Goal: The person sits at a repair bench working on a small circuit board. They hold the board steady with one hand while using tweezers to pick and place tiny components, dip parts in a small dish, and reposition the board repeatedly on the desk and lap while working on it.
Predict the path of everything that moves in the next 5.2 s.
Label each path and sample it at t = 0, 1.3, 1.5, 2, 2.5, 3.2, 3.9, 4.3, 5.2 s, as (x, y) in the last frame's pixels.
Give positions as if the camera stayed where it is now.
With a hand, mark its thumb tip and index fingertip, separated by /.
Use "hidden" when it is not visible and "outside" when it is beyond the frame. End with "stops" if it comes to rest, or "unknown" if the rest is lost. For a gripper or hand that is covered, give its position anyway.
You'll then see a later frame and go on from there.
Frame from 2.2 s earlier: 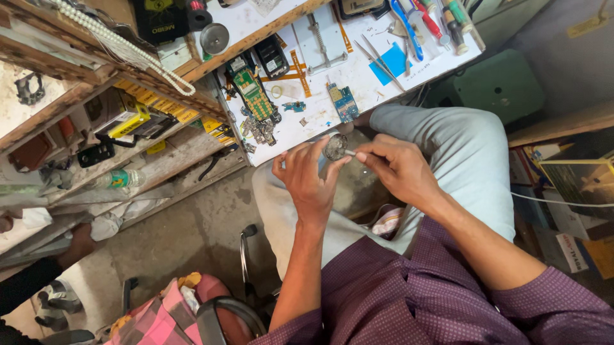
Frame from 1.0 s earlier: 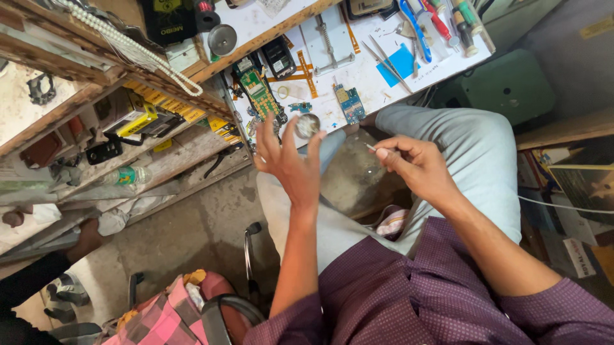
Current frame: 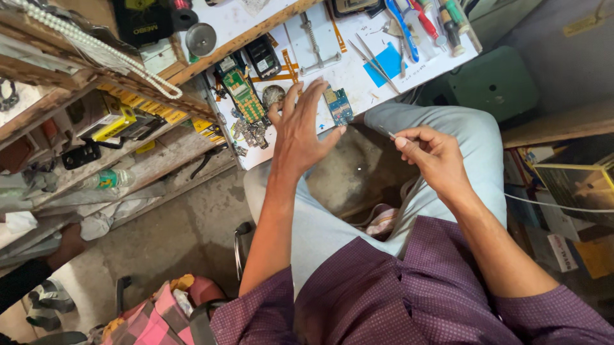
small blue circuit board: (339, 106) (341, 117) (342, 117) (342, 118) stops
thin metal blade tool: (389, 133) (366, 113) (364, 113) (363, 113) (363, 113) (367, 120) stops
left hand: (343, 132)/(324, 84) (347, 138)/(341, 93) (348, 139)/(343, 95) stops
right hand: (398, 142)/(395, 139) (382, 118)/(380, 109) (380, 118)/(375, 109) (385, 115)/(375, 109) (388, 114)/(375, 108) (388, 124)/(376, 117) (382, 122)/(376, 114) (385, 122)/(379, 115) (382, 127)/(378, 118)

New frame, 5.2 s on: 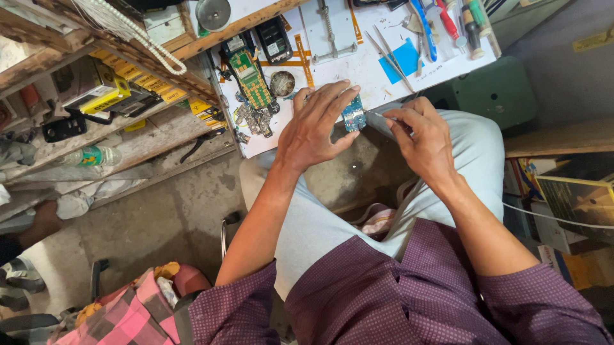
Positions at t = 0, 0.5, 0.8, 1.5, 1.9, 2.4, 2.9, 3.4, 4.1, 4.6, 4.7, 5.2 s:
small round metal tin: (282, 83) (282, 83) (282, 83) (282, 83) (282, 83) (282, 83) (282, 83) (282, 83) (284, 82) (286, 82) (296, 85) (333, 99)
small blue circuit board: (353, 113) (353, 113) (352, 113) (351, 114) (353, 114) (354, 113) (354, 113) (355, 114) (350, 100) stops
thin metal blade tool: (376, 114) (375, 115) (372, 121) (372, 128) (373, 126) (375, 124) (369, 125) (368, 127) (387, 94) (364, 109) (359, 107) (348, 106)
left hand: (354, 135)/(355, 89) (355, 135)/(354, 88) (354, 135)/(353, 88) (354, 135)/(350, 87) (356, 137)/(352, 88) (356, 135)/(353, 88) (356, 136)/(352, 91) (357, 137)/(353, 91) (325, 101)/(298, 69) (301, 94)/(277, 72) (309, 99)/(288, 73) (337, 114)/(326, 84)
right hand: (390, 123)/(388, 114) (387, 124)/(385, 114) (382, 132)/(382, 123) (377, 141)/(379, 130) (379, 138)/(381, 128) (380, 135)/(383, 125) (378, 133)/(378, 123) (377, 137)/(375, 126) (399, 110)/(399, 98) (373, 116)/(371, 103) (368, 117)/(365, 102) (363, 118)/(357, 103)

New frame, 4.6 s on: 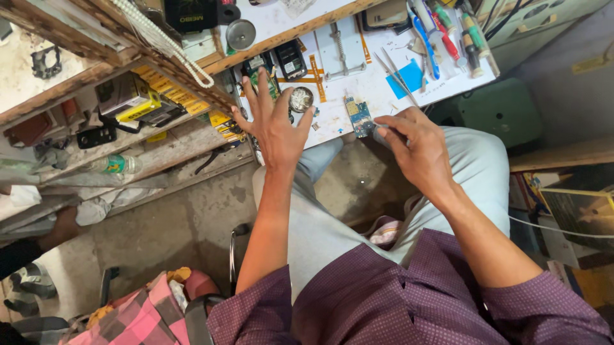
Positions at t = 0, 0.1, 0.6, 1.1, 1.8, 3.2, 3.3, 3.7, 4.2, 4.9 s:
small round metal tin: (300, 100) (310, 102) (343, 114) (343, 117) (343, 120) (304, 102) stops
thin metal blade tool: (373, 125) (368, 123) (358, 122) (357, 122) (359, 125) (387, 119) (386, 120) (387, 120) (391, 122) (381, 126)
left hand: (314, 111)/(292, 91) (321, 115)/(302, 92) (347, 130)/(338, 101) (349, 131)/(338, 103) (351, 134)/(339, 107) (365, 146)/(349, 91) (364, 144)/(350, 89) (369, 145)/(347, 92) (367, 145)/(353, 97) (366, 150)/(352, 98)
right hand: (382, 131)/(379, 119) (377, 132)/(374, 118) (372, 133)/(367, 120) (371, 135)/(367, 123) (371, 138)/(365, 125) (403, 128)/(398, 119) (402, 129)/(396, 120) (403, 129)/(398, 121) (406, 131)/(402, 123) (397, 134)/(392, 124)

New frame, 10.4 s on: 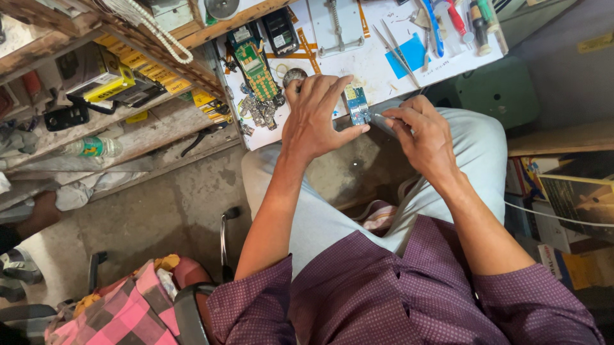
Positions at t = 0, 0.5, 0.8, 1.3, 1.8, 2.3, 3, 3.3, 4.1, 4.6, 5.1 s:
small round metal tin: (296, 78) (296, 78) (296, 78) (296, 78) (296, 78) (296, 78) (296, 78) (296, 78) (296, 78) (296, 78) (296, 92)
left hand: (366, 132)/(348, 78) (367, 132)/(348, 77) (366, 132)/(348, 78) (365, 134)/(348, 79) (366, 135)/(348, 79) (365, 133)/(347, 78) (365, 134)/(347, 79) (365, 132)/(346, 77) (366, 132)/(346, 77) (366, 133)/(346, 75) (311, 108)/(285, 85)

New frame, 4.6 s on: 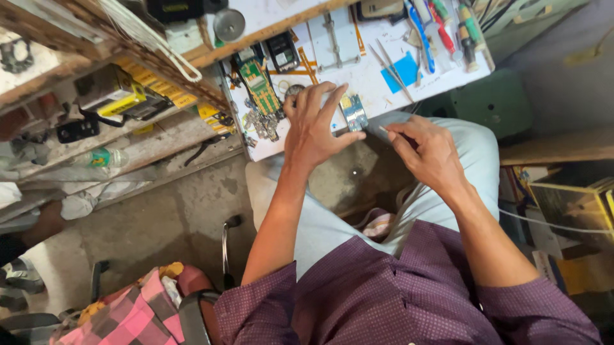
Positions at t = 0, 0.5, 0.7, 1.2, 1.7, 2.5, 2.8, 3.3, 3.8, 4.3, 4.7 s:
small round metal tin: (296, 94) (297, 103) (300, 104) (316, 107) (322, 110) (295, 101) stops
thin metal blade tool: (385, 129) (374, 114) (361, 118) (335, 109) (338, 102) (379, 114) (382, 136) (373, 125) (377, 127) stops
left hand: (364, 140)/(344, 86) (311, 117)/(286, 95) (313, 119)/(292, 96) (319, 122)/(310, 92) (326, 126)/(317, 93) (343, 138)/(315, 98) (363, 147)/(349, 100) stops
right hand: (394, 137)/(389, 129) (389, 128)/(385, 119) (373, 126)/(369, 115) (355, 119)/(348, 108) (357, 118)/(348, 103) (393, 120)/(389, 114) (392, 141)/(390, 135) (385, 132)/(382, 125) (391, 134)/(388, 127) stops

